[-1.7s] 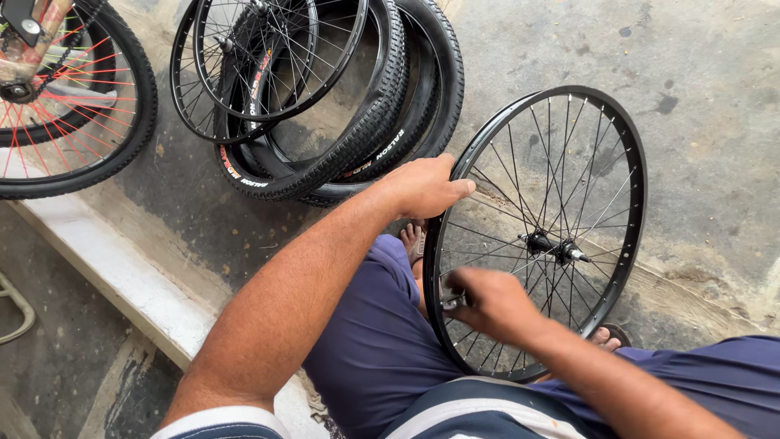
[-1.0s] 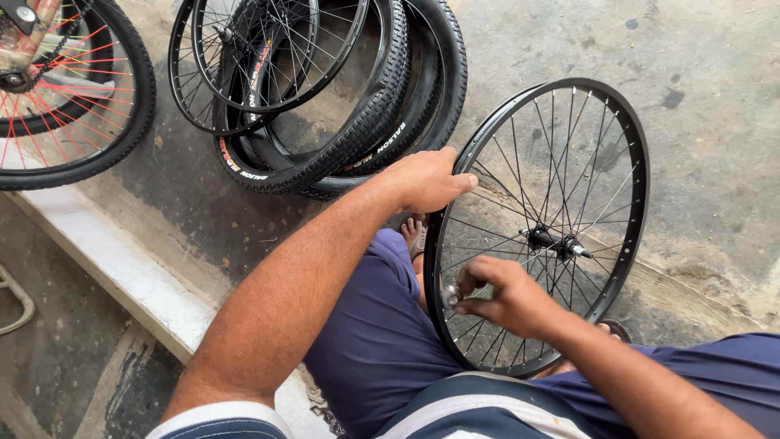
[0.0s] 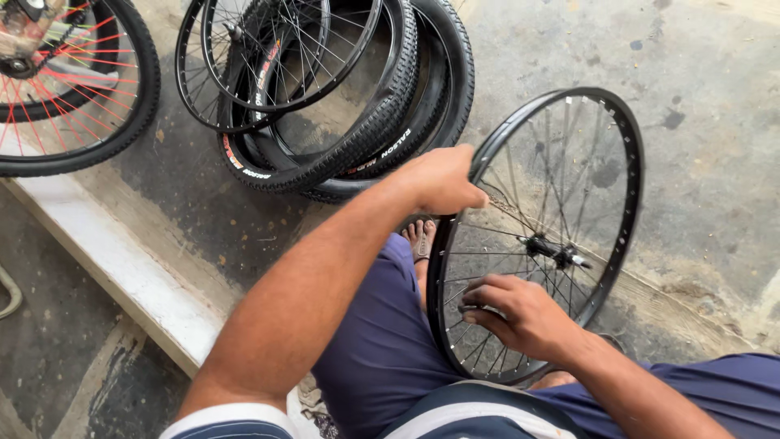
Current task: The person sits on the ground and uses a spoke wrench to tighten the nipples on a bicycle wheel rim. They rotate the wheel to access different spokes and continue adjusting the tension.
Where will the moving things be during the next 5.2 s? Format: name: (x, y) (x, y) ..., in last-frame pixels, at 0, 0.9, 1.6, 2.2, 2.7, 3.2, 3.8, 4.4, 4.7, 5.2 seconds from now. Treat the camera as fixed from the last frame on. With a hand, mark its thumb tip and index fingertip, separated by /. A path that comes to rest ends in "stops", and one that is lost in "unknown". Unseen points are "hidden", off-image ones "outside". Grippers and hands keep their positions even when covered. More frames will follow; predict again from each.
black spoked bicycle wheel without tire: (545, 244) (537, 242) (536, 245) (533, 248) (534, 247) (533, 248) (534, 245) (534, 246) (533, 246) (528, 243)
small round silver spoke wrench: (469, 307) (445, 295) (445, 295) (437, 298) (440, 294) (442, 291) (444, 291) (442, 295) (442, 295) (464, 278)
left hand: (484, 196)/(465, 171) (486, 177)/(453, 180) (480, 181)/(454, 190) (475, 177)/(443, 184) (474, 178)/(439, 191) (475, 178)/(440, 190) (480, 178)/(446, 186) (480, 177)/(451, 182) (486, 159)/(463, 135) (470, 180)/(436, 189)
right hand: (466, 314)/(465, 298) (440, 311)/(439, 275) (449, 312)/(450, 287) (436, 306)/(423, 283) (439, 298)/(440, 275) (443, 314)/(438, 285) (446, 297)/(443, 273) (437, 313)/(426, 287) (442, 304)/(441, 289) (466, 300)/(467, 283)

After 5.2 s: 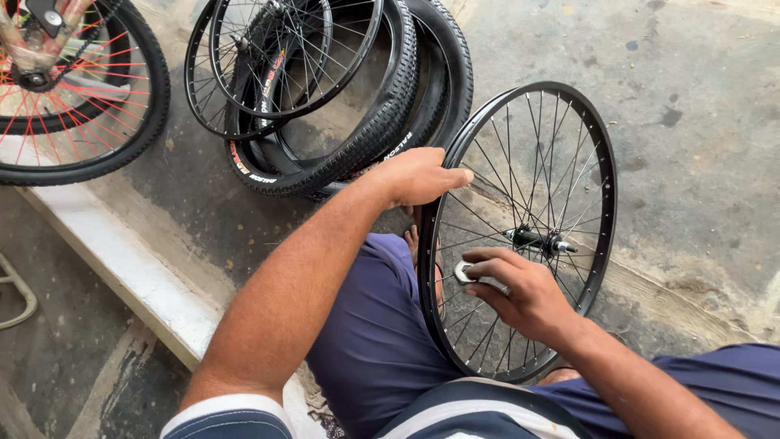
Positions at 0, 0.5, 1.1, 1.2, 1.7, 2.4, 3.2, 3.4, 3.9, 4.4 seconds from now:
small round silver spoke wrench: (466, 273) (444, 287) (439, 284) (439, 287) (443, 290) (442, 290) (469, 287) (448, 299) stops
left hand: (469, 178)/(437, 188) (465, 186)/(433, 196) (462, 188)/(431, 201) (462, 188)/(432, 202) (464, 189)/(433, 202) (461, 191)/(430, 208) (475, 182)/(444, 169) (475, 181)/(440, 174) (472, 189)/(442, 179) (467, 188)/(437, 180)
right hand: (468, 295)/(468, 278) (446, 299)/(440, 277) (440, 304)/(434, 281) (438, 305)/(440, 288) (443, 302)/(444, 272) (441, 296)/(432, 272) (473, 312)/(472, 292) (451, 304)/(445, 288) (448, 313)/(442, 282) (446, 313)/(436, 287)

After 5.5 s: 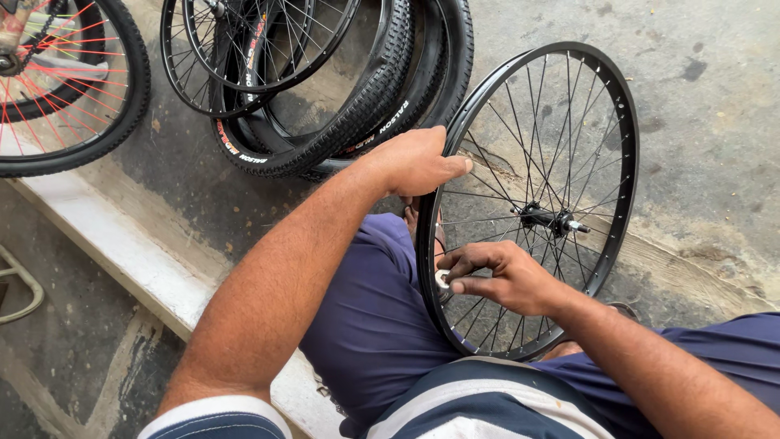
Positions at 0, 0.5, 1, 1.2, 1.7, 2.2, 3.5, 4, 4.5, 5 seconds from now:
small round silver spoke wrench: (444, 279) (446, 281) (448, 285) (447, 284) (449, 284) (446, 275) (465, 320) (461, 318) (479, 299) (479, 246)
left hand: (467, 164)/(433, 159) (469, 163)/(438, 158) (468, 164)/(436, 161) (472, 165)/(439, 161) (469, 164)/(438, 158) (467, 164)/(437, 154) (453, 161)/(428, 169) (456, 159)/(437, 149) (473, 138)/(446, 120) (457, 171)/(444, 140)
right hand: (453, 293)/(452, 282) (440, 297)/(431, 271) (451, 286)/(446, 258) (446, 307)/(436, 273) (447, 294)/(452, 270) (444, 288)/(440, 269) (464, 337)/(450, 310) (472, 335)/(468, 321) (493, 316)/(488, 302) (479, 268)/(485, 248)

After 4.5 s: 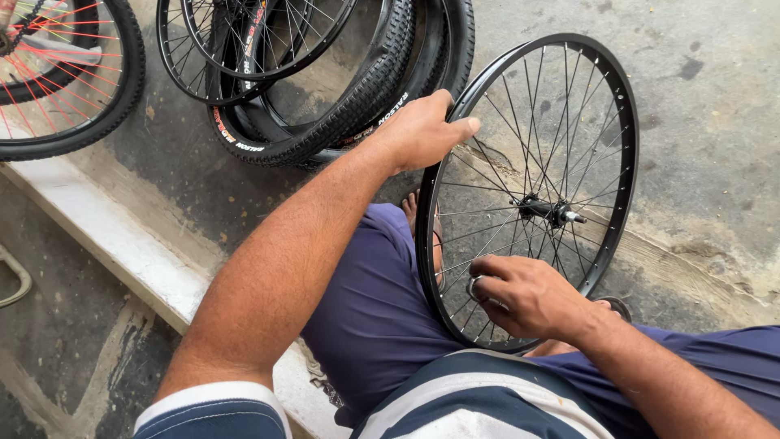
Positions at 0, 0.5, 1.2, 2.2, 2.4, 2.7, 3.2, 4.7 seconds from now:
small round silver spoke wrench: (475, 289) (477, 236) (444, 256) (439, 262) (438, 260) (440, 261) (439, 261) (446, 272)
left hand: (473, 128)/(446, 111) (456, 160)/(443, 130) (472, 135)/(442, 131) (469, 138)/(437, 142) (467, 139)/(437, 141) (471, 139)/(439, 140) (467, 139)/(437, 139) (471, 151)/(444, 137)
right hand: (488, 306)/(484, 292) (477, 258)/(483, 238) (441, 271)/(437, 235) (441, 271)/(443, 245) (437, 276)/(434, 254) (441, 274)/(438, 243) (443, 273)/(436, 251) (450, 278)/(448, 270)

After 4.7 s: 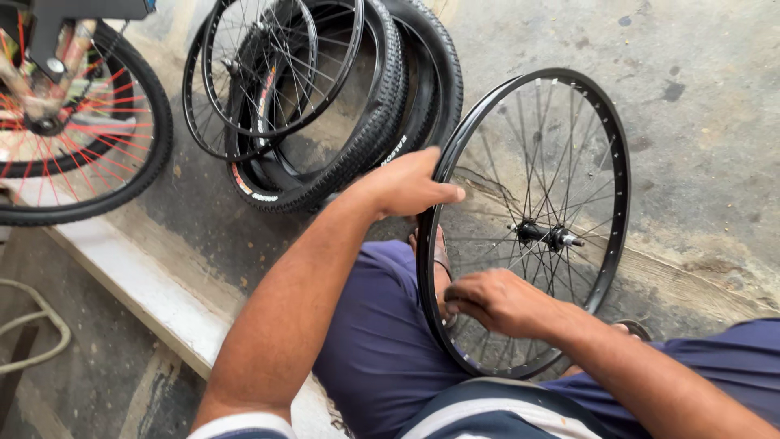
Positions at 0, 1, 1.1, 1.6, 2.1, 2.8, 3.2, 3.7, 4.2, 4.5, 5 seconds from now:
small round silver spoke wrench: (451, 305) (445, 293) (444, 294) (445, 297) (445, 290) (448, 300) (451, 293) (446, 272) (447, 280) stops
left hand: (463, 189)/(438, 177) (464, 170)/(433, 183) (464, 170)/(433, 186) (466, 173)/(434, 191) (468, 172)/(437, 186) (474, 173)/(447, 184) (483, 153)/(460, 141) (464, 166)/(443, 177) (469, 175)/(443, 180) (460, 185)/(441, 172) (461, 185)/(442, 173)
right hand: (455, 310)/(453, 302) (446, 310)/(437, 276) (448, 311)/(441, 291) (456, 301)/(453, 294) (446, 304)/(440, 283) (445, 312)/(437, 282) (465, 306)/(461, 289) (450, 274)/(447, 264) (447, 301)/(446, 282) (447, 298)/(444, 268) (443, 306)/(447, 284)

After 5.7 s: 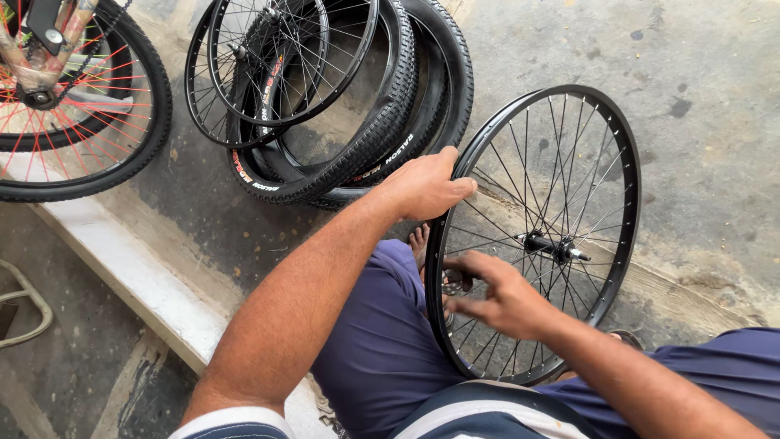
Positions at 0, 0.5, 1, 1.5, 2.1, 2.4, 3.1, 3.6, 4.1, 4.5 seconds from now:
small round silver spoke wrench: (452, 284) (450, 284) (450, 285) (454, 293) (452, 296) (473, 261) (439, 270) (446, 275) stops
left hand: (471, 185)/(450, 172) (470, 183)/(447, 170) (487, 167)/(466, 142) (458, 194)/(440, 160) (468, 186)/(444, 166) (470, 190)/(442, 188) (466, 161)/(443, 165) (474, 163)/(449, 164) stops
right hand: (451, 298)/(447, 268) (445, 296)/(436, 270) (450, 287)/(446, 274) (451, 288)/(452, 284) (456, 300)/(453, 291) (475, 279)/(479, 261) (453, 282)/(446, 260) (452, 288)/(449, 279) (446, 292)/(449, 274) (446, 292)/(450, 273)

